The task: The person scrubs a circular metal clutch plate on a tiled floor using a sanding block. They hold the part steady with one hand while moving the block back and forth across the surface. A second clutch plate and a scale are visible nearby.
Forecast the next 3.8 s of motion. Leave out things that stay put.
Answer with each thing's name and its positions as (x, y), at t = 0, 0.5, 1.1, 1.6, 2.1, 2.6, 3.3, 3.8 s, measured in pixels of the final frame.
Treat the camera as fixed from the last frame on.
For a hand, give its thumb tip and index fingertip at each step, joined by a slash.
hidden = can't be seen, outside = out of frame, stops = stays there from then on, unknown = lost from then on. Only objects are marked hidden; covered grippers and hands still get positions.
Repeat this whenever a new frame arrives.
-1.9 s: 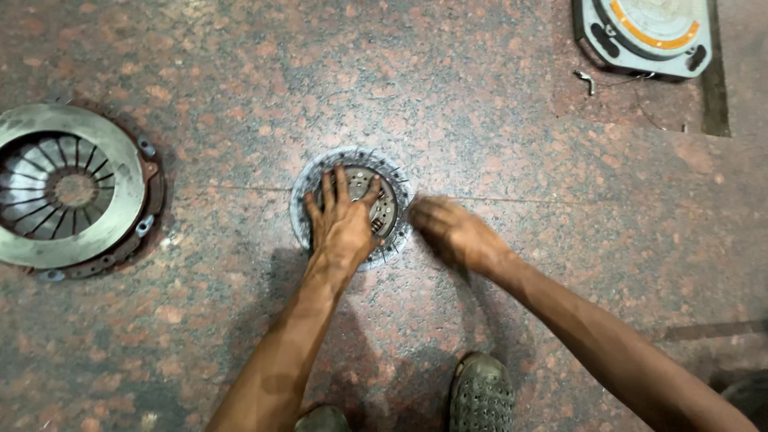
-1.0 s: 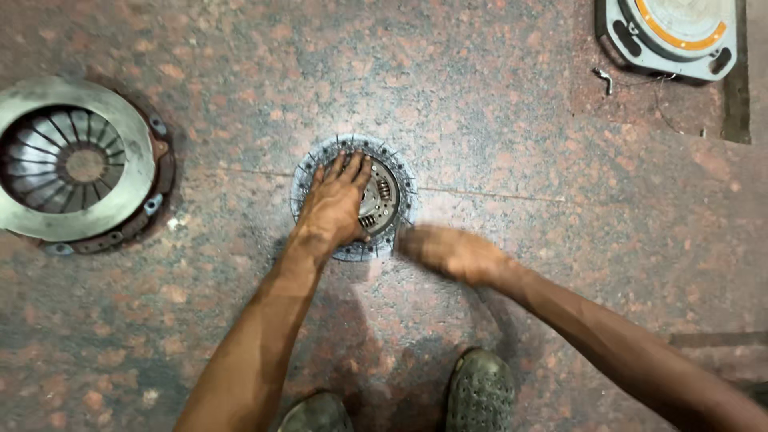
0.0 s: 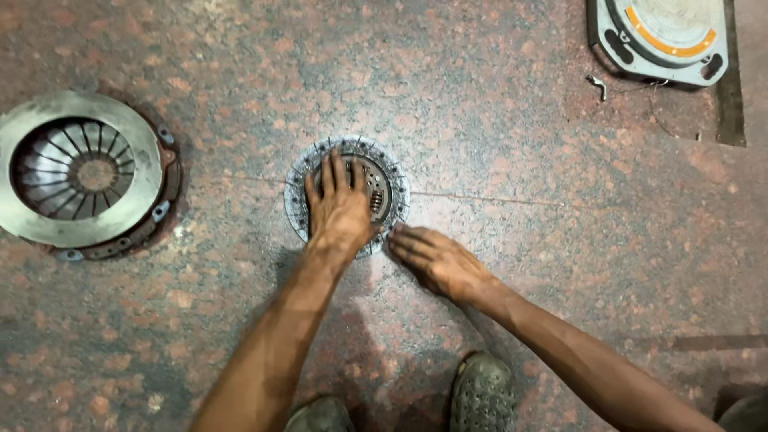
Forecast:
round clutch friction disc: (347, 197) (347, 200) (346, 201) (347, 202) (344, 205) (364, 195) (344, 206) (364, 194)
small dark sanding block: (395, 238) (399, 231) (399, 228) (393, 237) (408, 198) (424, 217) (408, 222) (422, 175)
left hand: (371, 222)/(353, 150) (375, 236)/(356, 165) (378, 236)/(358, 161) (364, 241)/(365, 168) (359, 232)/(375, 174) (397, 223)/(366, 160) (372, 227)/(343, 167) (397, 230)/(363, 162)
right hand: (411, 259)/(389, 246) (416, 252)/(392, 236) (410, 244)/(395, 225) (415, 256)/(389, 243) (414, 218)/(400, 203) (428, 239)/(415, 221) (411, 254)/(402, 222) (428, 228)/(410, 177)

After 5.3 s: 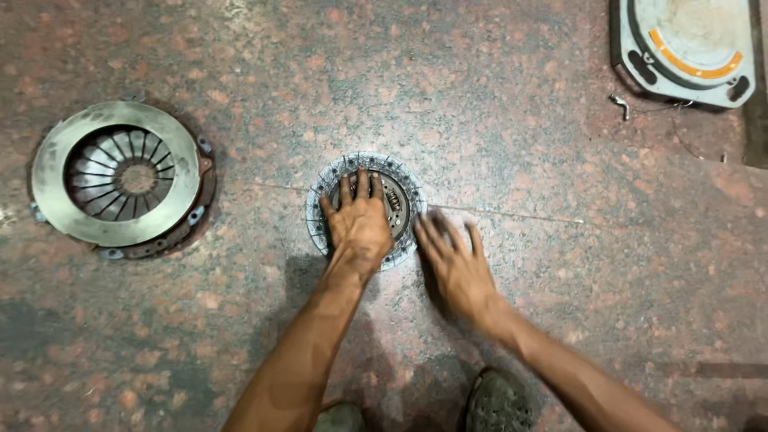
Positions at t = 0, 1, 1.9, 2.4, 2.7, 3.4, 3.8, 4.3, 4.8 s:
round clutch friction disc: (366, 212) (364, 198) (364, 189) (365, 192) (368, 201) (372, 205) stops
small dark sanding block: (431, 223) (427, 183) (427, 193) (431, 186) (428, 179) (432, 191) (432, 194) (433, 232) (434, 187)
left hand: (393, 221)/(374, 167) (385, 221)/(378, 165) (374, 230)/(388, 163) (365, 220)/(396, 169) (357, 222)/(406, 181) (404, 243)/(372, 169) (394, 240)/(370, 170) (385, 210)/(368, 161) (374, 228)/(377, 168)
right hand: (442, 258)/(417, 216) (436, 231)/(413, 188) (433, 240)/(413, 197) (437, 236)/(416, 193) (446, 222)/(415, 177) (440, 235)/(423, 188) (440, 248)/(422, 202) (446, 270)/(418, 221) (441, 237)/(423, 190)

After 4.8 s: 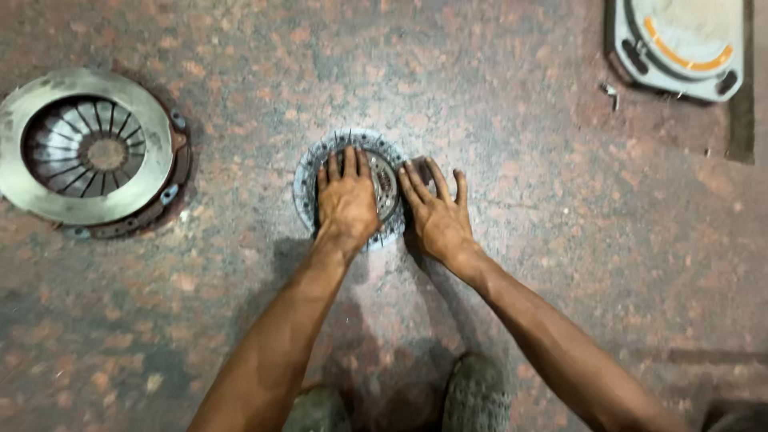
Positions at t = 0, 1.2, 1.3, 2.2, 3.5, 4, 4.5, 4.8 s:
round clutch friction disc: (354, 191) (358, 194) (354, 196) (351, 193) (349, 191) (352, 192) (383, 190) (354, 189)
small dark sanding block: (415, 172) (419, 217) (418, 189) (409, 211) (416, 206) (420, 207) (446, 204) (413, 204)
left hand: (354, 214)/(356, 153) (359, 205)/(362, 146) (365, 214)/(361, 156) (375, 235)/(371, 147) (379, 229)/(362, 161) (377, 227)/(363, 166) (409, 197)/(399, 147) (390, 223)/(363, 156)
right hand: (422, 222)/(404, 175) (423, 250)/(403, 200) (423, 232)/(404, 181) (422, 266)/(395, 217) (417, 249)/(417, 205) (418, 253)/(421, 209) (444, 237)/(434, 199) (430, 245)/(406, 205)

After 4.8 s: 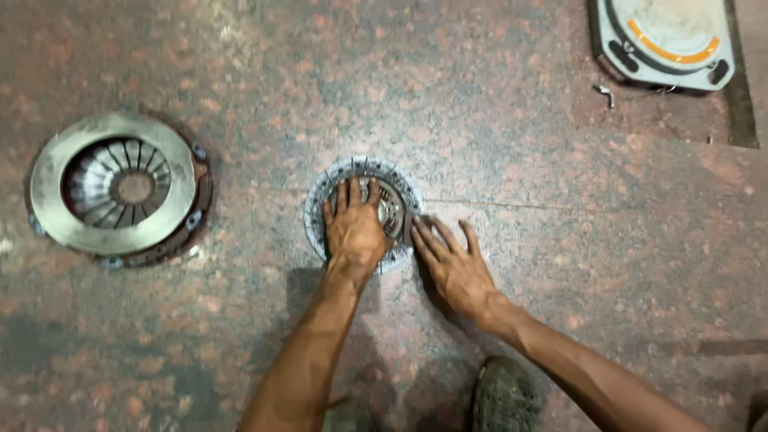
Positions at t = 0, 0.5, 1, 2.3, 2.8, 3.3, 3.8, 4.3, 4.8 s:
round clutch friction disc: (364, 215) (364, 218) (368, 218) (366, 221) (361, 217) (357, 227) stops
small dark sanding block: (421, 228) (421, 211) (424, 227) (420, 201) (423, 231) (415, 210) (414, 223) (411, 210) (419, 213)
left hand: (399, 247)/(372, 183) (395, 254)/(376, 184) (405, 245)/(351, 179) (396, 258)/(358, 183) (395, 253)/(352, 178) (386, 258)/(360, 179) (378, 262)/(361, 178) (377, 259)/(370, 179) (386, 260)/(368, 177)
right hand: (439, 267)/(414, 230) (447, 246)/(412, 213) (446, 264)/(416, 224) (436, 255)/(405, 208) (445, 268)/(409, 229) (445, 250)/(406, 205) (447, 251)/(403, 216) (433, 251)/(404, 207) (430, 254)/(408, 204)

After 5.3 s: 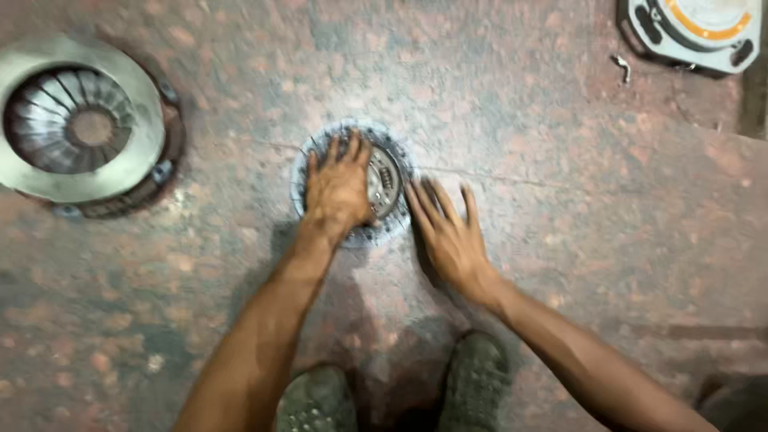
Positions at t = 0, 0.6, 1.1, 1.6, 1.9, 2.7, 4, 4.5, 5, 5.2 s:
round clutch friction disc: (354, 184) (357, 204) (355, 207) (353, 208) (359, 199) (372, 191) stops
small dark sanding block: (421, 193) (421, 209) (416, 180) (418, 187) (425, 197) (438, 187) stops
left hand: (378, 240)/(364, 148) (383, 234)/(366, 148) (384, 245)/(367, 153) (361, 235)/(375, 156) (379, 232)/(371, 154) (409, 218)/(360, 154) stops
right hand: (431, 241)/(409, 197) (432, 240)/(409, 194) (424, 219)/(404, 172) (431, 222)/(409, 174) (435, 237)/(414, 192) (440, 232)/(430, 182) (445, 226)/(426, 181) (448, 238)/(426, 192) (444, 235)/(427, 188) (441, 240)/(425, 189)

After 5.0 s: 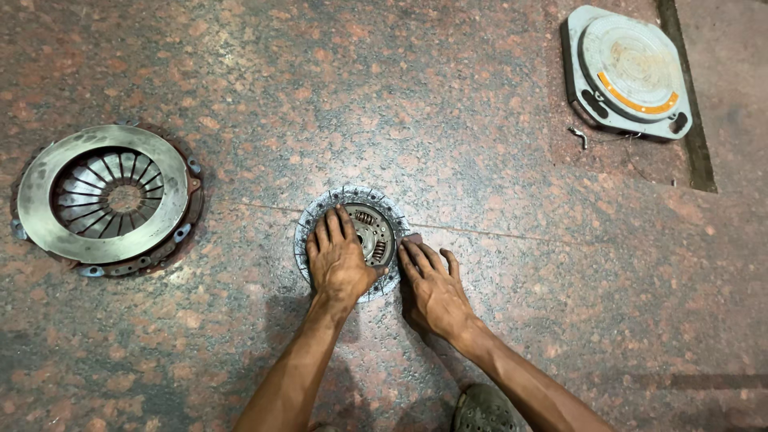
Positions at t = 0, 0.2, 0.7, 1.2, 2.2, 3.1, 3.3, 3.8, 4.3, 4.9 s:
small dark sanding block: (412, 245) (411, 245) (409, 248) (409, 258) (402, 236) (399, 223) (400, 233) (410, 263) (403, 229) (405, 242)
left hand: (390, 273)/(337, 207) (387, 274)/(335, 208) (387, 276)/(335, 210) (385, 279)/(337, 212) (377, 276)/(337, 210) (381, 276)/(344, 201) (384, 274)/(344, 205) (382, 276)/(362, 204) stops
right hand: (422, 288)/(403, 244) (420, 294)/(402, 246) (420, 295)/(400, 251) (431, 293)/(398, 253) (422, 267)/(390, 228) (415, 268)/(393, 227) (418, 278)/(391, 235) (436, 302)/(400, 265) (439, 270)/(394, 237) (431, 282)/(392, 242)

